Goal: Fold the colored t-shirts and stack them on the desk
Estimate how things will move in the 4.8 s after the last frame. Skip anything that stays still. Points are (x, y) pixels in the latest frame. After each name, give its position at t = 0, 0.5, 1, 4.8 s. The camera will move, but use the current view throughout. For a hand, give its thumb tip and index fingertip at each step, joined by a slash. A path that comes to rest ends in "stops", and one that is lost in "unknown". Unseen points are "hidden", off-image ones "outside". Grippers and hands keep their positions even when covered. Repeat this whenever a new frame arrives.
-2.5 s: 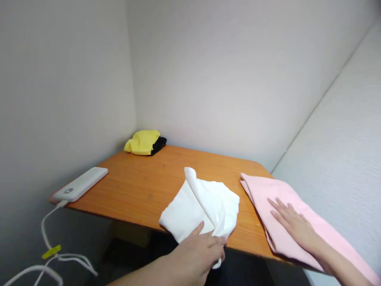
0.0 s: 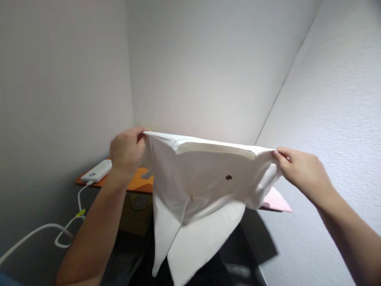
white t-shirt: (202, 191) (208, 157) (195, 166) (181, 185)
left hand: (142, 136)/(146, 133) (91, 56)/(94, 53) (150, 114)/(148, 112) unknown

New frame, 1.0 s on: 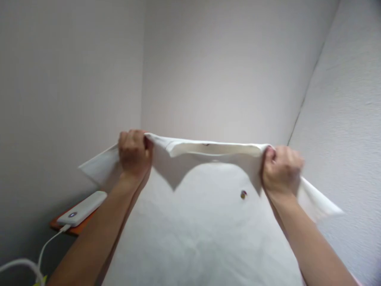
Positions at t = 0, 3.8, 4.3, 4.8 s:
white t-shirt: (205, 214) (186, 231) (172, 230) (179, 231)

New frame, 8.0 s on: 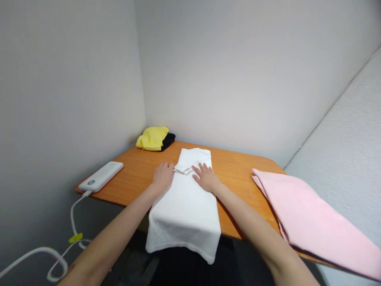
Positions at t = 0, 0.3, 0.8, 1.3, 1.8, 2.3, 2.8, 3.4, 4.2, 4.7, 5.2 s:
white t-shirt: (186, 203) (187, 205) (187, 209) (192, 244) (198, 193) (206, 204) (315, 179) (302, 216) (313, 201) (284, 188) (258, 176)
left hand: (172, 173)/(174, 171) (149, 220)/(148, 224) (162, 240)/(166, 241) (127, 254)/(148, 227) (185, 207)/(182, 190) (176, 237)/(197, 215) (287, 202)/(304, 189) (314, 259)/(331, 242) (307, 239)/(321, 233) unknown
right hand: (194, 176)/(194, 167) (207, 215)/(204, 210) (215, 254)/(210, 245) (259, 285)/(229, 250) (223, 210)/(230, 214) (229, 200)/(226, 193) (361, 193)/(337, 168) (321, 204)/(325, 202) unknown

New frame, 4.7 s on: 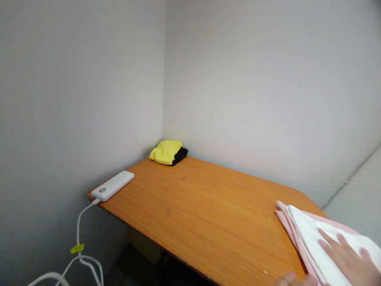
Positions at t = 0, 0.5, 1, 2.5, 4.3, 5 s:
white t-shirt: (368, 266) (356, 257) stops
yellow t-shirt: (166, 152) (166, 152) (164, 151) (221, 222) (190, 232) (216, 224)
loosely folded black garment: (180, 155) (180, 155) (180, 155) (178, 161) hidden (164, 156)

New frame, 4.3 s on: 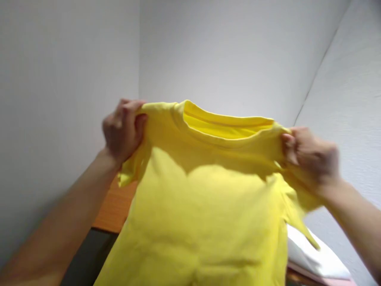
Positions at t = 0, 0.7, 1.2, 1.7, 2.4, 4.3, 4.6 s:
yellow t-shirt: (208, 203) (224, 188) (225, 190) (225, 179) (220, 196) (199, 190) (204, 193)
left hand: (143, 118)/(139, 103) (166, 153)/(161, 152) (190, 162)/(187, 157) (190, 161)/(187, 156) unknown
right hand: (287, 136)/(285, 138) (229, 170)/(229, 165) (236, 168)/(237, 162) (237, 166)/(238, 160) (250, 164)/(251, 163) (190, 159)/(191, 155) (195, 164)/(195, 159)

